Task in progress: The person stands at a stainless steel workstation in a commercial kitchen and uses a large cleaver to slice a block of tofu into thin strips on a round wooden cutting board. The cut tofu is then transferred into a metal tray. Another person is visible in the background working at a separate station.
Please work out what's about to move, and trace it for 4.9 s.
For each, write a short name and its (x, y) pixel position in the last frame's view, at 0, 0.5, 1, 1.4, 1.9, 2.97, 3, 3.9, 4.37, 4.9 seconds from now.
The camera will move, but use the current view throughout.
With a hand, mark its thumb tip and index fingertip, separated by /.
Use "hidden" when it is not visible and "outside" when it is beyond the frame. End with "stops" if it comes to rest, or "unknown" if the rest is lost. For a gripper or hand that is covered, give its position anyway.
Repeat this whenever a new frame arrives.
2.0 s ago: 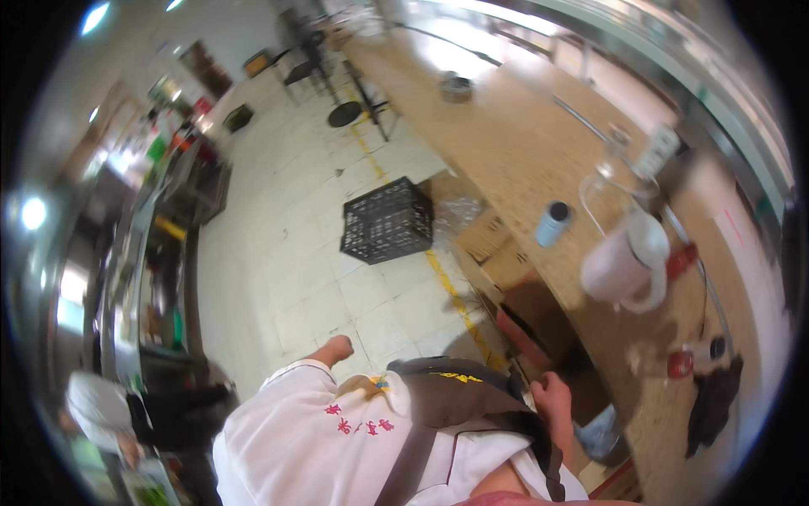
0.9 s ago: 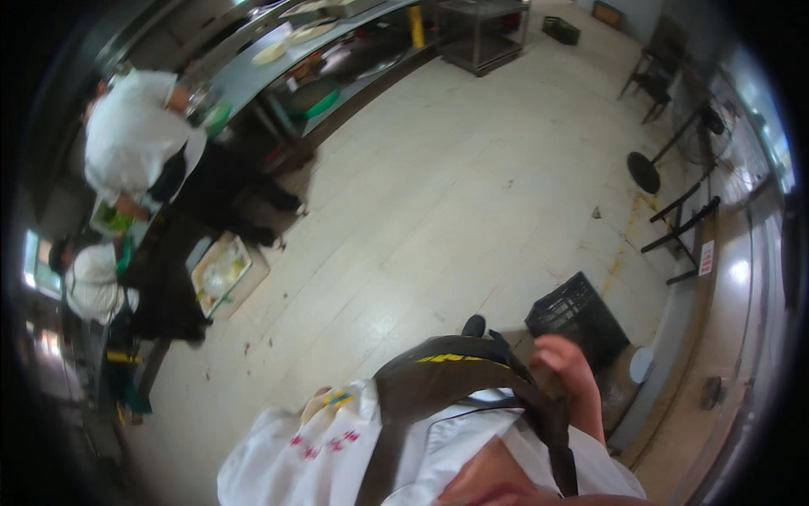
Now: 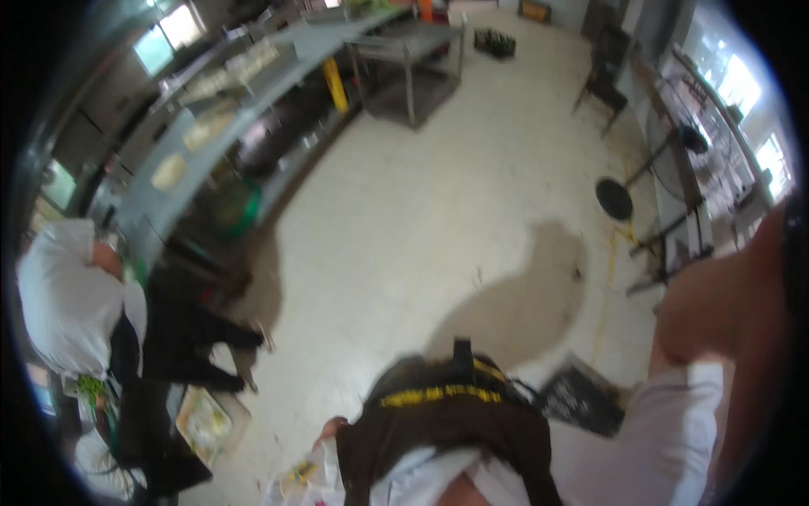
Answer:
left hand: (351, 428)/(351, 422) (321, 269)/(317, 270) (316, 274)/(314, 281) (289, 268)/(289, 274) (258, 273)/(258, 276) (201, 194)/(197, 198) (199, 196)/(195, 199) (199, 186)/(192, 191) (200, 193)/(192, 197) (199, 194)/(191, 198)
right hand: (697, 171)/(725, 84) outside outside (329, 50)/(325, 42) (367, 157)/(372, 160) (253, 89)/(256, 88) (253, 90)/(257, 88) (267, 82)/(270, 80) (257, 86)/(261, 84) (268, 76)/(271, 76)

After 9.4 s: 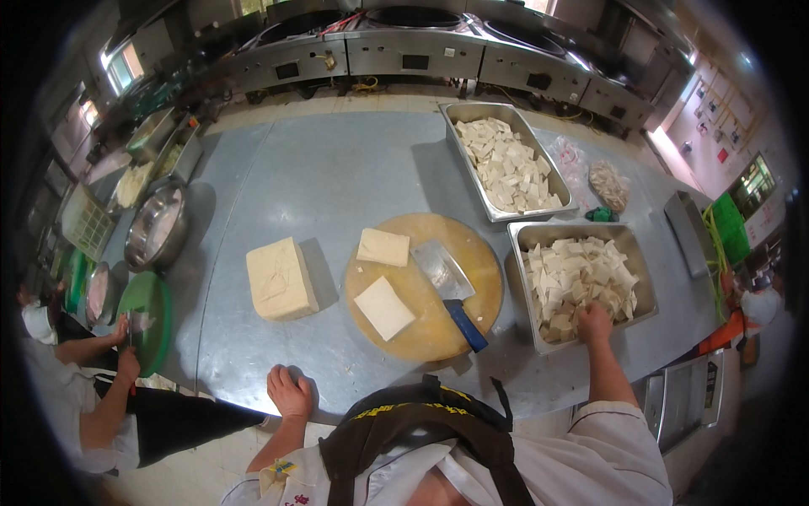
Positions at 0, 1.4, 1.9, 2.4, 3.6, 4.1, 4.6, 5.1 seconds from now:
right hand: (585, 311)/(587, 313) (586, 311)/(587, 313) (587, 311)/(591, 312) (590, 305)/(594, 305) (582, 308)/(585, 312) (588, 305)/(594, 305) (591, 302)/(596, 304) (585, 302)/(592, 294)

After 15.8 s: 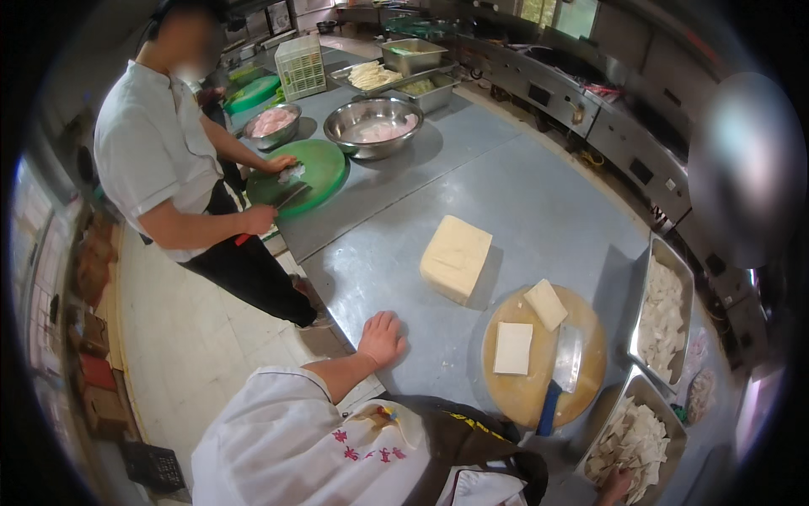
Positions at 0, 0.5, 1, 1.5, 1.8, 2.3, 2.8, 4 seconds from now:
left hand: (408, 338)/(406, 322) (402, 332)/(400, 315) (396, 323)/(396, 307) (381, 367)/(381, 353) (386, 426)/(387, 413) (347, 485)/(342, 481) (322, 496)/(317, 499) (266, 499)/(272, 496)
right hand: (616, 475)/(619, 481) (614, 475)/(613, 478) (613, 473)/(612, 474) (614, 468)/(612, 469) (615, 462)/(612, 463) (620, 463)/(618, 464) (610, 505)/(608, 504) outside

